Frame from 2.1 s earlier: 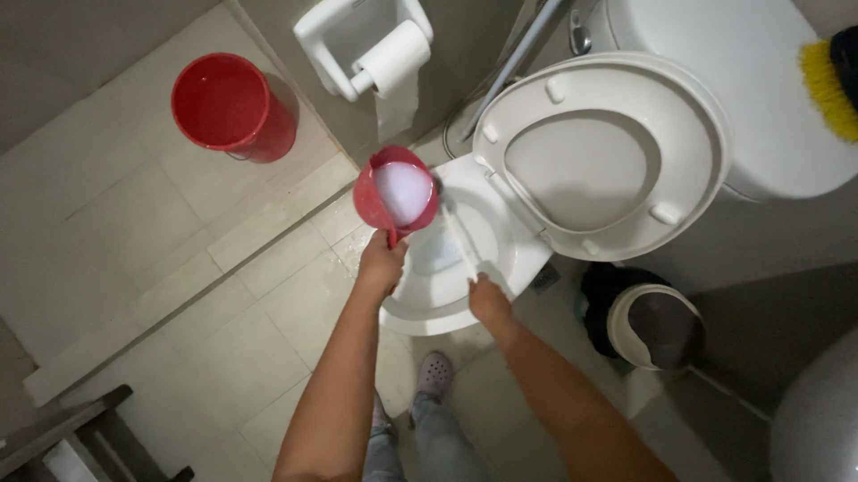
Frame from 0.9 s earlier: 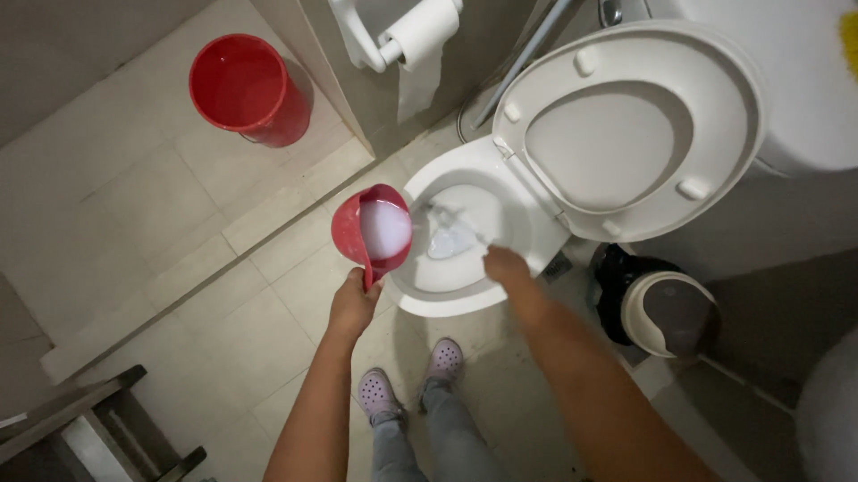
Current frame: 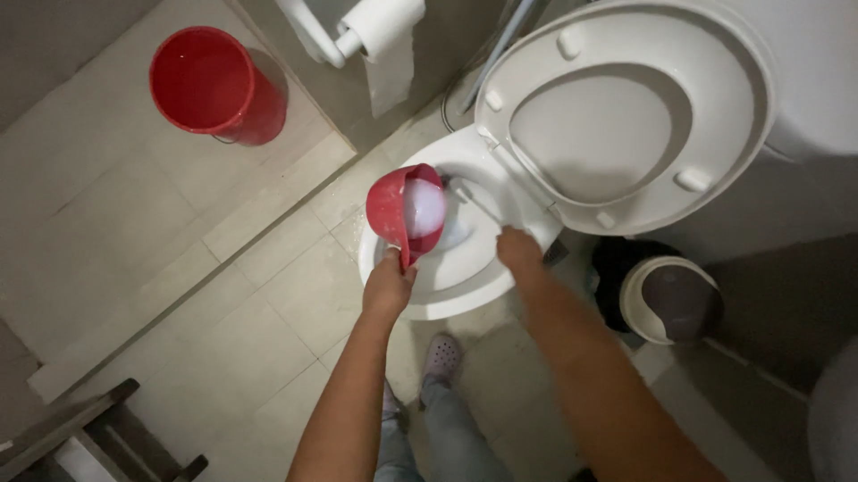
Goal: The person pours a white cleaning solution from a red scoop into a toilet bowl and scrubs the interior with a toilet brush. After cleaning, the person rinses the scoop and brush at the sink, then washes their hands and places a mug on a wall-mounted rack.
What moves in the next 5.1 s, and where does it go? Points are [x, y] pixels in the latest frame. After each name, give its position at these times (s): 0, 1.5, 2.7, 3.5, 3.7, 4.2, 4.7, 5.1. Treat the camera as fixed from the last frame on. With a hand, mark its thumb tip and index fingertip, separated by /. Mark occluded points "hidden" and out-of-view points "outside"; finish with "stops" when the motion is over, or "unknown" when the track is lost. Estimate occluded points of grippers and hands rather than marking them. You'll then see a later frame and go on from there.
red plastic scoop: [406, 210] [433, 263] [352, 306] [393, 301] [385, 298] [334, 294] [362, 274] [395, 258]
white toilet brush: [483, 210] hidden [513, 301] [513, 318] [479, 334] [398, 338] [418, 262] [425, 280]
left hand: [415, 267]/[401, 258] [413, 341]/[396, 321] [344, 375]/[334, 368] [380, 367]/[367, 364] [374, 363]/[365, 358] [332, 355]/[320, 351] [347, 347]/[333, 333] [370, 336]/[359, 315]
right hand: [499, 238]/[504, 240] [460, 249]/[456, 247] [534, 339]/[541, 338] [510, 370]/[523, 365] [484, 385]/[496, 379] [416, 375]/[419, 372] [412, 298]/[412, 301] [413, 291]/[414, 305]

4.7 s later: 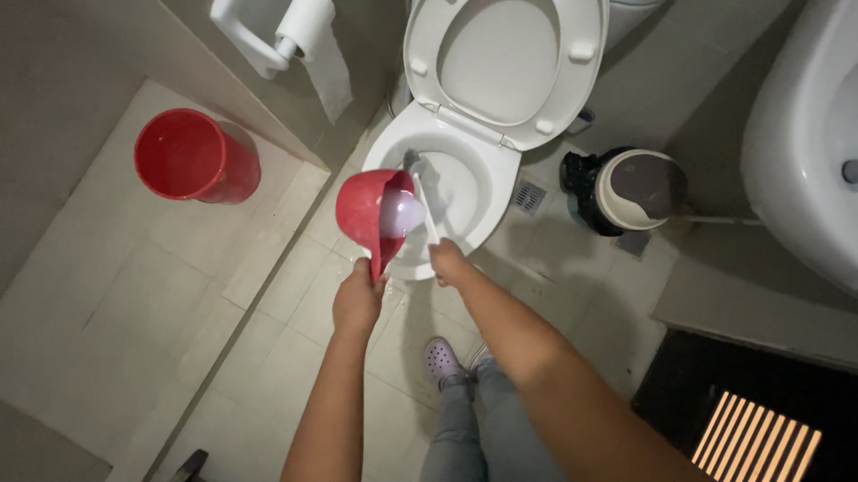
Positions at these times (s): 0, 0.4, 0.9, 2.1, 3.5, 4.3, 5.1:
red plastic scoop: [377, 212] [398, 185] [402, 197] [430, 196] [595, 173] [596, 170] [625, 155]
white toilet brush: [425, 212] [436, 224] [468, 227] [522, 214] [625, 109] [631, 97] [651, 77]
left hand: [385, 275]/[370, 270] [400, 256]/[385, 244] [391, 262]/[388, 255] [451, 236]/[446, 244] [582, 213]/[581, 218] [590, 206]/[583, 210] [606, 215]/[603, 215]
right hand: [431, 244]/[431, 247] [429, 237]/[434, 247] [497, 263]/[501, 255] [550, 244]/[554, 244] [635, 132]/[635, 135] [652, 97]/[656, 89] [682, 135]/[702, 103]

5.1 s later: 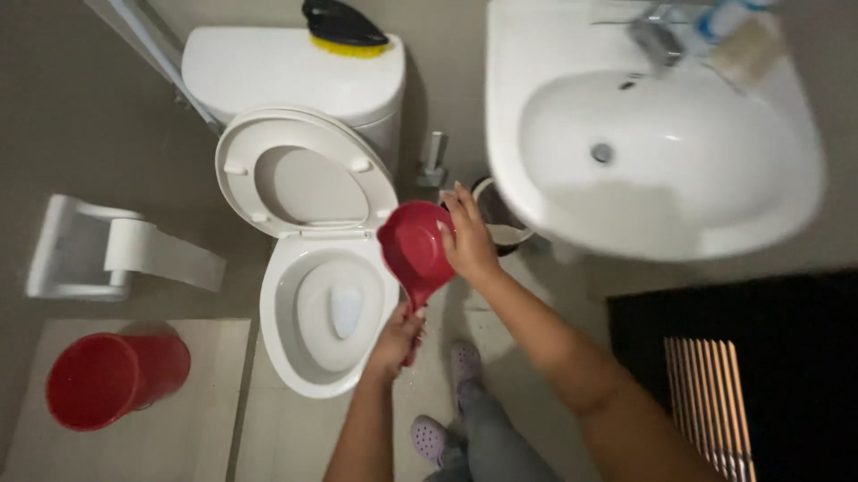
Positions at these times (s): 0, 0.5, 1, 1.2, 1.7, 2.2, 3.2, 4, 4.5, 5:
red plastic scoop: [418, 246] [421, 272] [433, 249] [436, 224] [546, 202] [566, 204] [198, 412] [169, 428] [156, 391] [186, 350]
beige scouring pad: [745, 54] [745, 54] [745, 54] [745, 54] [739, 93] [668, 154] [197, 480] [214, 385] [199, 390] [212, 362]
left hand: [420, 312]/[423, 307] [436, 325]/[433, 333] [446, 341]/[446, 332] [452, 335]/[447, 317] [536, 313]/[514, 296] [548, 311]/[531, 298] outside outside [212, 459]/[198, 465] [231, 430]/[214, 429]
right hand: [445, 225]/[446, 193] [673, 165]/[700, 134] [696, 132]/[752, 94] [699, 130]/[760, 79] [725, 129]/[751, 98] [694, 165]/[723, 144] [241, 480]/[199, 463] [252, 392]/[238, 384] [225, 403]/[205, 408] [233, 358]/[214, 359]

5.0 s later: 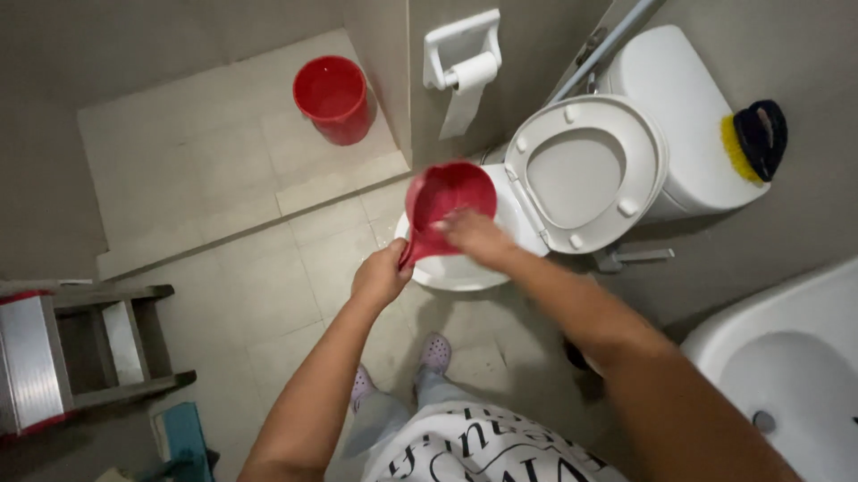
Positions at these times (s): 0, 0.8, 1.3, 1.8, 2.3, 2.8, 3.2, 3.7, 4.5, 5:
red plastic scoop: [449, 206] [416, 211] [384, 222] [322, 254] [281, 281] [255, 307] [223, 339] [216, 352] [217, 332] [235, 316]
beige scouring pad: [444, 225] [417, 220] [383, 241] [314, 289] hidden hidden hidden [225, 407] [233, 368] [246, 347]
left hand: [411, 265]/[405, 254] [381, 237]/[369, 196] [352, 245]/[335, 206] [286, 278]/[279, 263] [236, 316]/[245, 302] [234, 353]/[261, 324] [220, 380]/[246, 347] [191, 403]/[200, 389] [215, 375]/[246, 365] [244, 368]/[211, 365]
right hand: [452, 236]/[441, 224] [445, 244]/[431, 237] [402, 255]/[393, 247] [330, 313]/[305, 305] [291, 353]/[270, 348] [254, 383]/[242, 378] [249, 391]/[250, 388] [262, 389]/[248, 386] [256, 357]/[254, 352] [278, 341]/[284, 328]

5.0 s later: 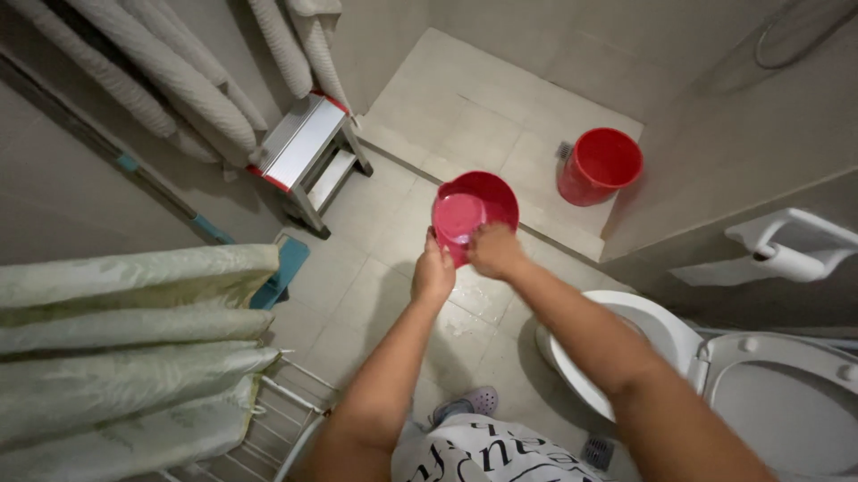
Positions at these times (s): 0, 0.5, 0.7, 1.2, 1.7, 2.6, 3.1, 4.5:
red plastic scoop: [475, 214] [513, 224] [530, 220] [546, 241] [559, 243] [568, 227] [569, 253] [592, 223]
beige scouring pad: [464, 238] [522, 217] [491, 233] [507, 251] [560, 238] [526, 243] hidden [650, 226]
left hand: [445, 249]/[429, 226] [475, 247]/[464, 216] [487, 247]/[476, 212] [502, 262]/[498, 221] [512, 260]/[513, 218] [524, 239]/[529, 196] [521, 253]/[540, 212] [543, 232]/[557, 205]
right hand: [473, 256]/[480, 252] [518, 238]/[522, 222] [497, 248]/[486, 236] [508, 259]/[509, 251] [551, 249]/[556, 246] [526, 241]/[525, 233] [549, 259]/[554, 248] [650, 240]/[640, 227]

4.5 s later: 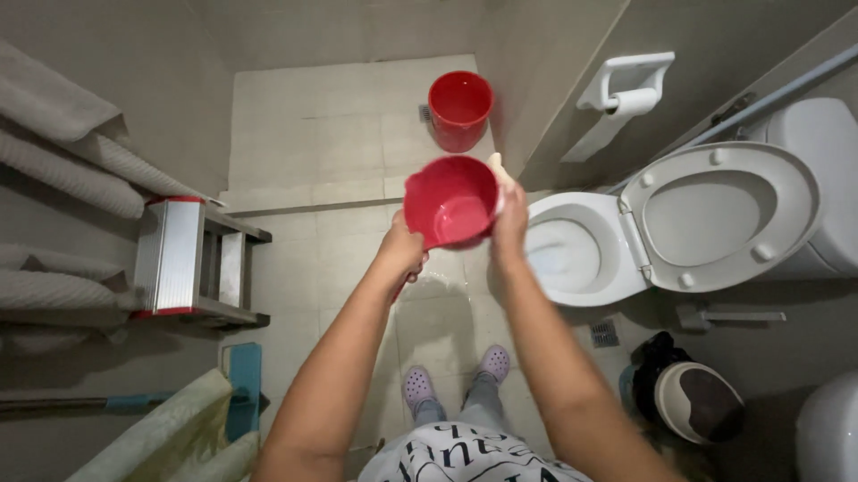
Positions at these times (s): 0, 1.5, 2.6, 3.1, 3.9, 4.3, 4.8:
red plastic scoop: [452, 202] [455, 195] [505, 247] [529, 274] [662, 335] [704, 382] outside
beige scouring pad: [499, 174] [491, 209] [484, 297] [564, 307] [638, 387] [736, 433] outside
left hand: [415, 239]/[413, 206] [428, 241]/[400, 208] [458, 260]/[467, 235] [482, 286]/[486, 255] [626, 346]/[626, 312] [661, 384]/[665, 349] outside
right hand: [505, 186]/[493, 178] [498, 204]/[510, 188] [520, 271]/[495, 252] [584, 284]/[572, 265] [670, 380]/[659, 350] [766, 411]/[740, 387] outside

